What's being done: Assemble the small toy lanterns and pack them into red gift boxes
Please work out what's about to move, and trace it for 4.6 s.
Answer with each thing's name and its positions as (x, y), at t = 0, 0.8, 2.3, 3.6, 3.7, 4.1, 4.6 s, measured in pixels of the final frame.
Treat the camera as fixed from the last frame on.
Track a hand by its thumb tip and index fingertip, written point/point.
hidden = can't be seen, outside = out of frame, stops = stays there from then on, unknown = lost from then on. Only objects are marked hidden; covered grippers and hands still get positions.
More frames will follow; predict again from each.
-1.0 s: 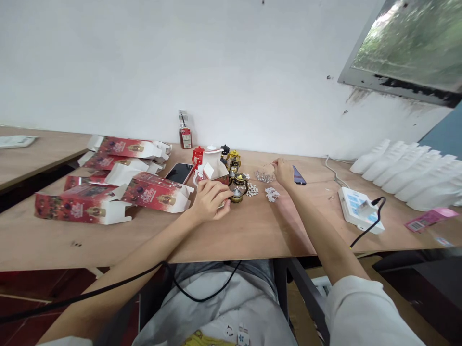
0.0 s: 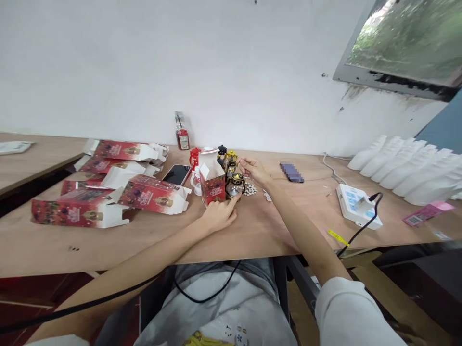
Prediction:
bronze toy lantern: (236, 186) (236, 186) (243, 194) (244, 196) (243, 195) (243, 195) (246, 199)
small metal hanging ring: (242, 161) (237, 162) (243, 172) (241, 176) (241, 175) (241, 175) hidden
left hand: (233, 210)/(239, 194) (233, 212)/(238, 200) (239, 202)/(236, 192) (233, 199)/(233, 194) stops
right hand: (240, 160)/(237, 164) (239, 162)/(235, 164) (244, 164)/(242, 168) (230, 175)/(237, 178) (230, 174)/(238, 177) (233, 173)/(240, 175) (236, 168)/(242, 176)

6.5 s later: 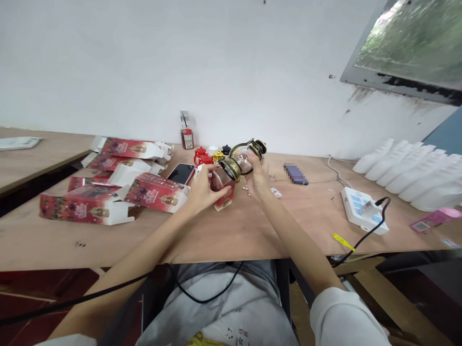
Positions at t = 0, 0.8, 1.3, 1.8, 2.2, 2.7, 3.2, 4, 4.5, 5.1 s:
bronze toy lantern: (243, 160) (232, 159) (243, 165) (238, 172) (234, 177) (230, 184) (231, 186) hidden hidden hidden
red gift box: (222, 189) (229, 197) (230, 195) (232, 195) (231, 195) (231, 195) (231, 193) (234, 195) stops
left hand: (228, 187)/(217, 169) (233, 191)/(224, 170) (233, 192)/(222, 169) (234, 191)/(222, 168) (234, 193)/(223, 168) (233, 190)/(225, 160) (233, 193)/(231, 167) (235, 195)/(237, 172) (236, 198)/(228, 177) (234, 193)/(236, 175)
right hand: (249, 149)/(244, 150) (225, 165)/(251, 140) (241, 163)/(260, 146) unknown

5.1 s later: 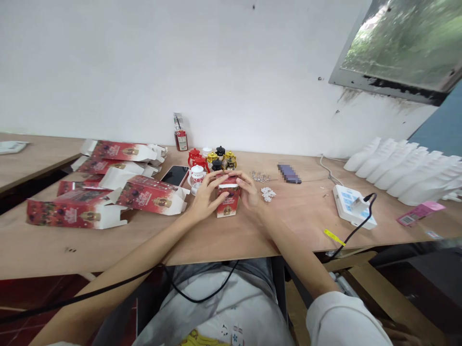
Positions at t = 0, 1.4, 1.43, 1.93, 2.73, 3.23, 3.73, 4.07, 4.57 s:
red gift box: (227, 197) (227, 196) (227, 196) (226, 196) (225, 195) (207, 104) (195, 129) (198, 138) (201, 138)
left hand: (227, 193)/(229, 176) (226, 192)/(229, 180) (225, 193)/(229, 180) (225, 192)/(228, 181) (225, 192)/(227, 187) (198, 97)/(185, 81) (198, 121)/(187, 113) (197, 138)/(194, 129) (201, 134)/(199, 131)
right hand: (236, 180)/(231, 177) (236, 179)/(243, 187) (236, 179)/(243, 187) (237, 178)/(242, 186) (234, 182)/(233, 175) (241, 190)/(240, 183) (225, 214)/(218, 211) (224, 215)/(217, 210) (236, 198)/(235, 190)

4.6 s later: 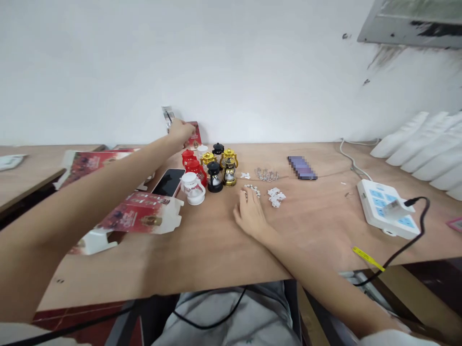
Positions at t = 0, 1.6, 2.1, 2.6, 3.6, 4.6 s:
white toy lantern: (192, 188) hidden (215, 197) (217, 195) (220, 192) (219, 188)
small white plastic switch piece: hidden hidden (239, 182) (234, 195) (225, 198) (224, 195)
right hand: (238, 205)/(236, 195) (245, 187)/(243, 186) (244, 185)/(239, 182) (241, 198)/(235, 196) (230, 202)/(223, 200) (232, 200)/(222, 199)

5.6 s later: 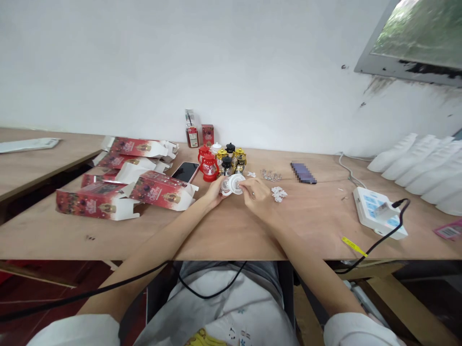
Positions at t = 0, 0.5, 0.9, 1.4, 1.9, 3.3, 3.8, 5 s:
silver button battery: hidden hidden hidden hidden (249, 188) (239, 182) (240, 182) hidden
right hand: (243, 185)/(238, 186) (246, 184)/(241, 181) (262, 191)/(258, 183) (257, 190)/(253, 190) (255, 189)/(251, 189) (246, 183)/(240, 180) (245, 182)/(241, 180) (244, 187)/(241, 170)

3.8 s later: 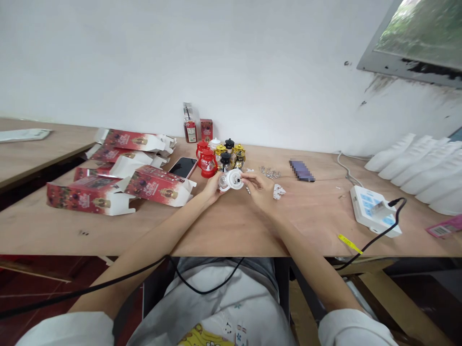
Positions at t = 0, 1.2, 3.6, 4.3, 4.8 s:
right hand: (244, 179)/(240, 177) (243, 184)/(240, 167) (241, 181)/(240, 173) (245, 179)/(242, 182) (245, 179)/(242, 183)

